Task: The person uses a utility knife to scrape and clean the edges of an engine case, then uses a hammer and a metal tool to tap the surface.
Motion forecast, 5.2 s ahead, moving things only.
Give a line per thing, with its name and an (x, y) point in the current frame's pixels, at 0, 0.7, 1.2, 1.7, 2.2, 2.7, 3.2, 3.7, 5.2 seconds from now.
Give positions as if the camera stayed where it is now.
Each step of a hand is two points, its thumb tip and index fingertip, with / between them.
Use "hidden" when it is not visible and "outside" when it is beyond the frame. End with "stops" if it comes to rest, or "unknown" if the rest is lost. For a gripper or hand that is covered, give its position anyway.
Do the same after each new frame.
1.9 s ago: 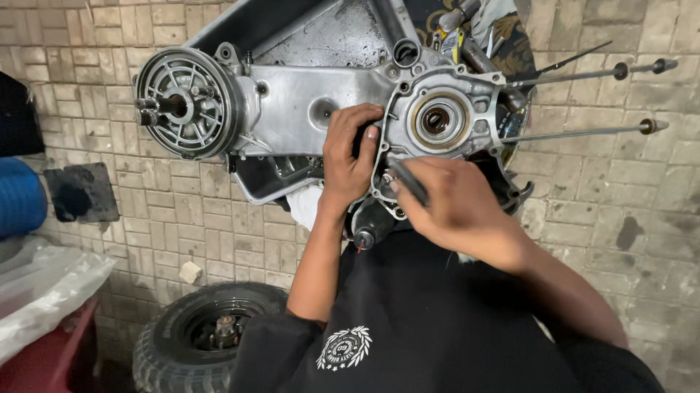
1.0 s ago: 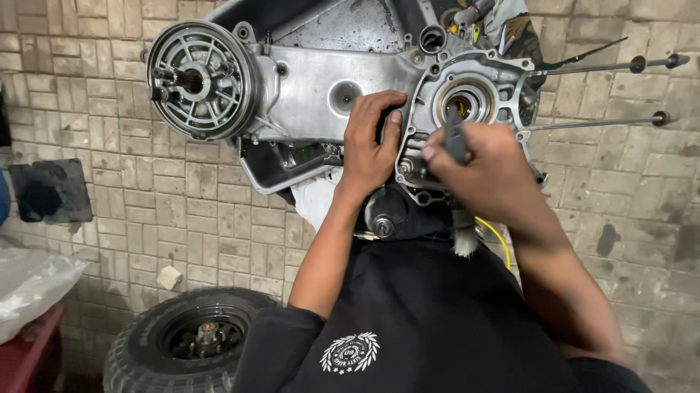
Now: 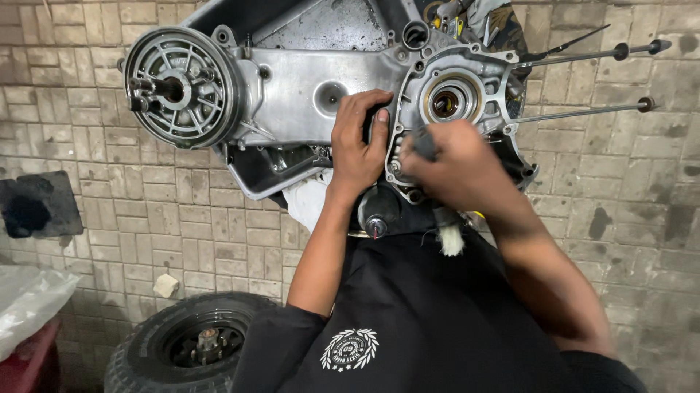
paintbrush with dark grey handle: (435, 183) (432, 187) (435, 188) (430, 187) (428, 190) (421, 192) (478, 181) (503, 153) (470, 157)
silver engine case: (341, 98) (344, 100) (344, 99) (344, 99) (344, 99) (346, 98) (345, 99) (346, 101) (358, 81)
right hand: (398, 163)/(414, 172) (394, 167)/(415, 180) (399, 173)/(420, 188) (398, 166)/(421, 181) (392, 162)/(418, 178) (386, 163)/(409, 169) (445, 144)/(452, 170) (503, 141)/(496, 144) (468, 158)/(460, 153)

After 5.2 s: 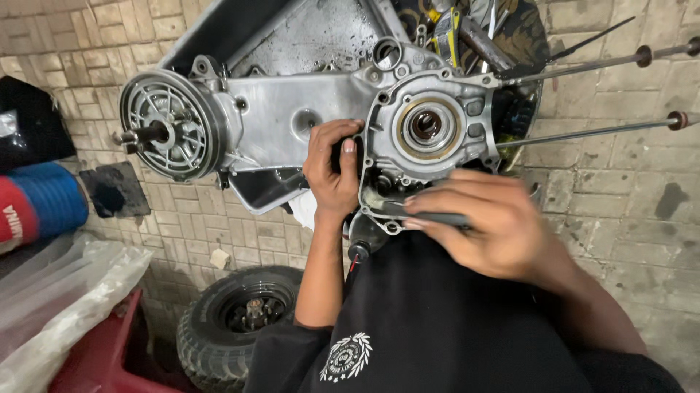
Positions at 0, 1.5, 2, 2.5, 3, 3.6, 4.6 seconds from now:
paintbrush with dark grey handle: (420, 214) (430, 233) (429, 226) stops
yellow and black utility knife: (451, 39) (451, 39) (451, 39) (451, 39) (451, 39) (451, 39) (638, 275)
silver engine case: (316, 122) (323, 139) (321, 141) (321, 140) (328, 125) (322, 113) (306, 119)
right hand: (417, 216)/(406, 214) (442, 255)/(432, 240) (462, 251)/(451, 243) (542, 213)/(525, 211) (515, 121)/(509, 102) (465, 77)/(452, 70) (632, 281)/(670, 253)

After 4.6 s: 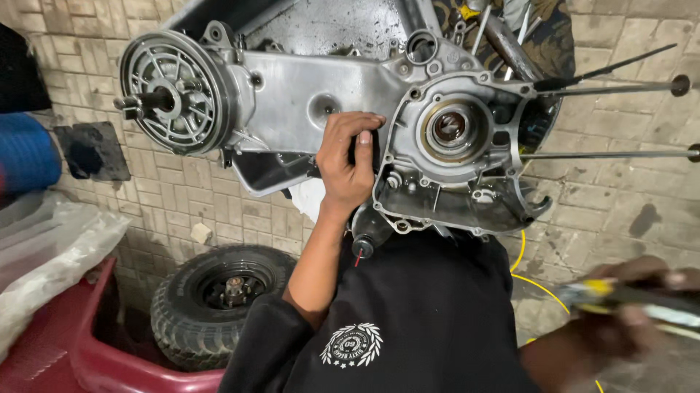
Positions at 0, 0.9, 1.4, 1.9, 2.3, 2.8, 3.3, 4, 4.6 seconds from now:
yellow and black utility knife: (645, 306) (513, 232) (502, 255) (507, 243) (507, 229) (520, 231) (519, 199) (505, 191) (521, 203)
silver engine case: (335, 109) (327, 124) stops
right hand: (629, 307)/(670, 285) (576, 212)/(506, 193) (560, 241)/(523, 208) (561, 220)/(532, 200) (562, 209)/(529, 185) (581, 223)/(546, 189) (560, 196)/(536, 142) (531, 181)/(512, 142) (586, 195)/(555, 161)

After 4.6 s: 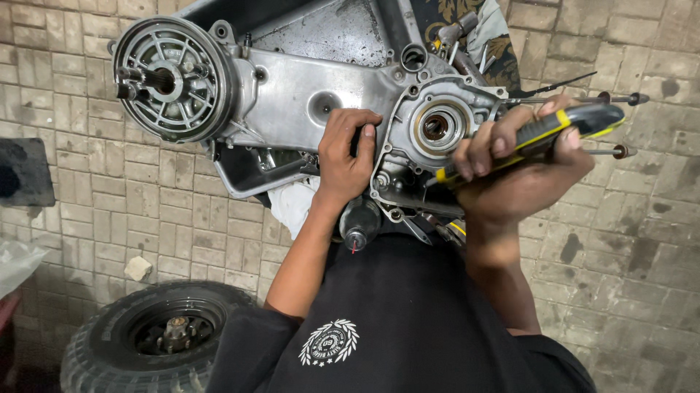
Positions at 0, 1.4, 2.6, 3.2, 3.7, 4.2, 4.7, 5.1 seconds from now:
yellow and black utility knife: (523, 141) (413, 185) (410, 146) (412, 143) (418, 135) (404, 138) (396, 146) (397, 151)
left hand: (368, 125)/(376, 123) (398, 131)/(402, 123) (424, 191)/(408, 113) (413, 191)/(404, 129) (421, 179)/(428, 133) (419, 193)/(379, 112) (409, 177)/(396, 114) (410, 175)/(415, 124)
right hand: (568, 134)/(539, 118) (421, 225)/(407, 185) (417, 203)/(406, 167) (433, 192)/(419, 163) (425, 206)/(424, 161) (417, 204)/(412, 168) (412, 214)/(413, 173) (427, 205)/(420, 171)

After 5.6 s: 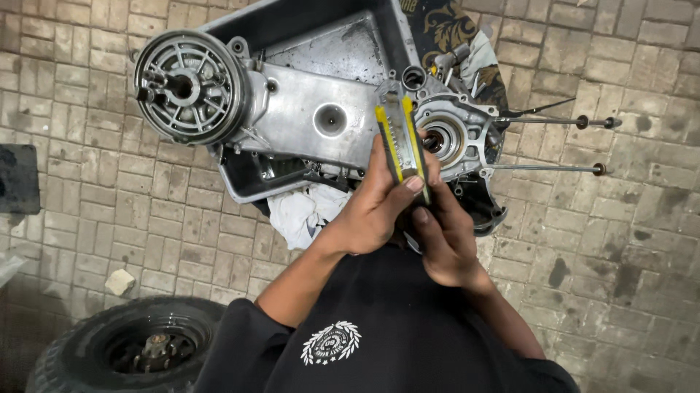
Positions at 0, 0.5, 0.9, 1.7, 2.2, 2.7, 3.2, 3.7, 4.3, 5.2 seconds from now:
yellow and black utility knife: (402, 155) (397, 155) (414, 156) (388, 160) (382, 161) (391, 159) (395, 173) (403, 178) (397, 175) (393, 170)
left hand: (421, 181)/(422, 128) (417, 185)/(422, 141) (409, 185)/(428, 139) (360, 147)/(411, 133) (354, 136)/(404, 145) (369, 140)/(414, 152) (377, 160)/(419, 140) (386, 171)/(419, 164) (373, 151)/(399, 180) (378, 149)/(402, 187)
right hand: (423, 209)/(422, 171) (422, 206)/(416, 182) (427, 186)/(412, 188) (401, 208)/(387, 189) (405, 202)/(391, 191) (406, 209)/(404, 184) (404, 206)/(387, 193) (405, 195)/(395, 196) (402, 208)/(389, 191) (408, 196)/(389, 175)

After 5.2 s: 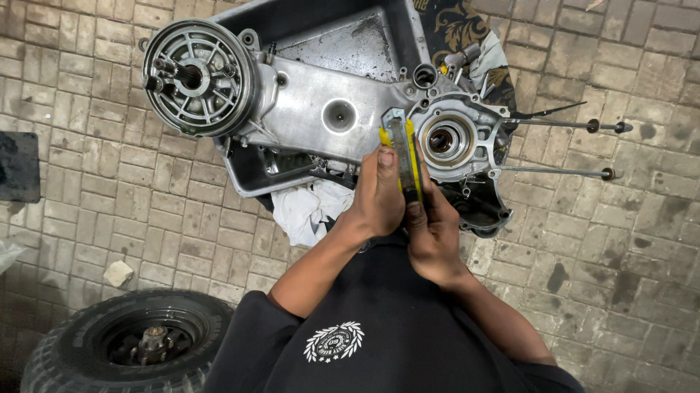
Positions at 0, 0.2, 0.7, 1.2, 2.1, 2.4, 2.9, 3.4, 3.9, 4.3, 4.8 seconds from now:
yellow and black utility knife: (405, 166) (412, 166) (401, 160) (406, 162) (399, 155) (423, 136) (431, 132) (422, 128) (433, 159) (441, 168) (434, 148)
left hand: (392, 143)/(414, 183) (405, 144)/(419, 184) (386, 143)/(432, 177) (389, 143)/(433, 179) (378, 128)/(421, 131) (428, 189)/(433, 144) (416, 186)/(424, 140) (413, 182)/(423, 141) (409, 198)/(422, 157) (420, 218)/(431, 171) (413, 207)/(425, 160)
right hand: (419, 193)/(400, 171) (419, 197)/(406, 168) (418, 208)/(407, 192) (412, 197)/(401, 175) (420, 207)/(411, 195) (430, 197)/(419, 188) (419, 197)/(414, 187) (416, 195)/(411, 188) (432, 185)/(422, 144) (419, 192)/(415, 174) (423, 178)/(408, 141)

